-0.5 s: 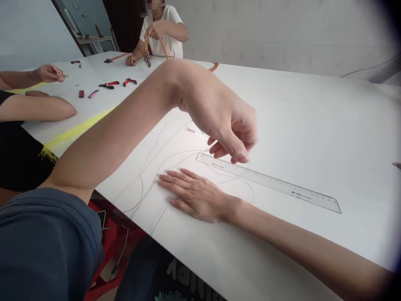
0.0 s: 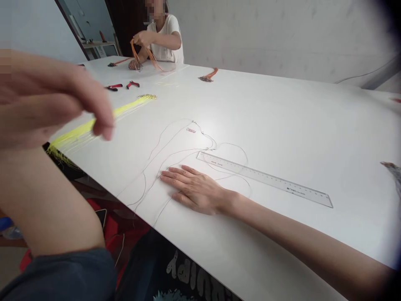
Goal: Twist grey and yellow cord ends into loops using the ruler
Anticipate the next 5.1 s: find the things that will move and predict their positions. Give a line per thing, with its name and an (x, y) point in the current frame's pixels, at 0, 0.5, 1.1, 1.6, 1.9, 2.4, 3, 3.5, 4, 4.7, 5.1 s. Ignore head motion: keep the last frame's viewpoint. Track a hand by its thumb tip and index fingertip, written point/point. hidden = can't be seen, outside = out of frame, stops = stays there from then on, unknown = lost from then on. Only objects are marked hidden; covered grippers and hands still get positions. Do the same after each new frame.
thin grey cord: (160, 166) (160, 166) (160, 166) (153, 180) (135, 173) (142, 160) (146, 151) (159, 156) (161, 157) (149, 151) (152, 142)

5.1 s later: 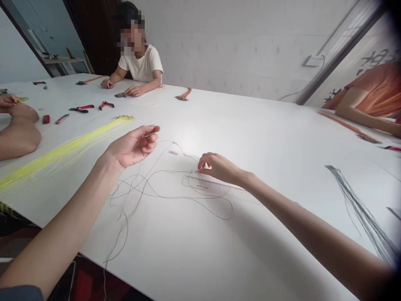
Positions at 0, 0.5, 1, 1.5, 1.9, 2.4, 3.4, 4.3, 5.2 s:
thin grey cord: (200, 167) (198, 160) (196, 160) (197, 162) (200, 161) (197, 160) (206, 136) (205, 138) (211, 129)
left hand: (156, 129)/(156, 131) (167, 121)/(169, 125) (152, 149)/(144, 150) (146, 158)/(141, 161) (146, 162)/(143, 163) (174, 152)/(168, 157) (189, 153)/(187, 154) (190, 169)/(186, 167) (198, 170)/(190, 160)
right hand: (201, 170)/(200, 174) (191, 152)/(190, 155) (188, 154)/(185, 155) (194, 153)/(189, 156) (192, 150)/(188, 152) (189, 150)/(187, 152) (221, 109)/(224, 113) (228, 110)/(232, 111) (237, 115)/(230, 98)

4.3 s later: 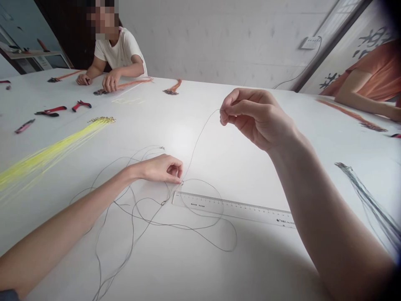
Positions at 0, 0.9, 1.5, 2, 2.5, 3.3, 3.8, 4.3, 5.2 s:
thin grey cord: (195, 149) (201, 147) hidden hidden hidden (185, 169) (181, 167) stops
left hand: (181, 183)/(176, 181) (190, 184)/(181, 171) (154, 142)/(152, 137) (184, 168)/(189, 156) (154, 141)/(159, 134) (188, 150)/(185, 152) (184, 144)/(183, 149) (179, 155)/(178, 159) (172, 188)/(172, 191)
right hand: (223, 110)/(230, 111) (239, 121)/(227, 95) unknown

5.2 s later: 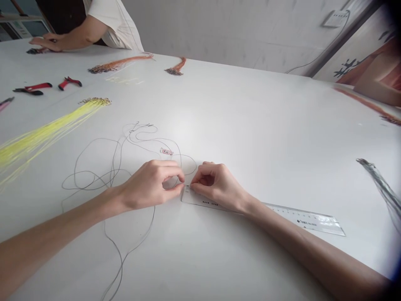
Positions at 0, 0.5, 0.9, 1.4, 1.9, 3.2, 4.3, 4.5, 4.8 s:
thin grey cord: (191, 160) (192, 159) (192, 159) (193, 159) (192, 158) (193, 158) (196, 155) (199, 155) (202, 156)
left hand: (180, 183)/(180, 187) (174, 184)/(174, 192) unknown
right hand: (197, 186)/(197, 191) (198, 186)/(197, 192) (198, 186)/(197, 192) (197, 186)/(197, 193) (196, 187)/(199, 192) (196, 187)/(198, 190) (197, 184)/(200, 189) (197, 189)/(203, 193) (201, 191)/(216, 195)

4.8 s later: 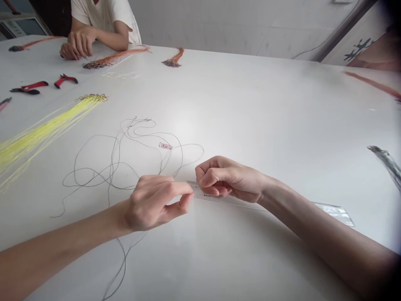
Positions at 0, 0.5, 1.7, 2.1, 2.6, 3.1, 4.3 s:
left hand: (185, 189)/(190, 199) (188, 194)/(193, 207) (186, 191)/(190, 204) (185, 184)/(185, 192) stops
right hand: (201, 185)/(216, 187) (200, 193)/(215, 193) (199, 194)/(217, 193) (197, 179)/(203, 182) (194, 189)/(196, 187) (196, 186)/(197, 193) (198, 185)/(198, 199)

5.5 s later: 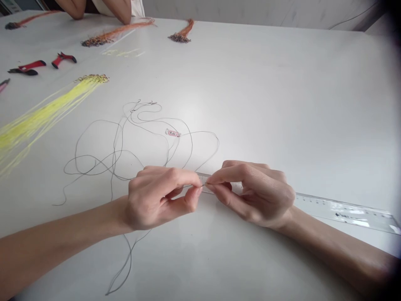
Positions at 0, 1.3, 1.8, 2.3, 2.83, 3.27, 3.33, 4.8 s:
thin grey cord: (218, 140) (220, 142) (220, 141) (221, 140) (217, 135) (211, 129) (205, 130) (190, 116)
left hand: (194, 181)/(199, 193) (198, 179)/(196, 187) (196, 178)/(196, 187) (194, 176)/(194, 184) (190, 170)/(192, 180) (194, 169)/(196, 176) (193, 165)/(195, 172) unknown
right hand: (215, 181)/(216, 196) (212, 181)/(218, 193) (211, 178)/(214, 189) (208, 175)/(211, 182) (205, 173)/(205, 178) (207, 154)/(211, 165) (215, 141)/(219, 155) outside

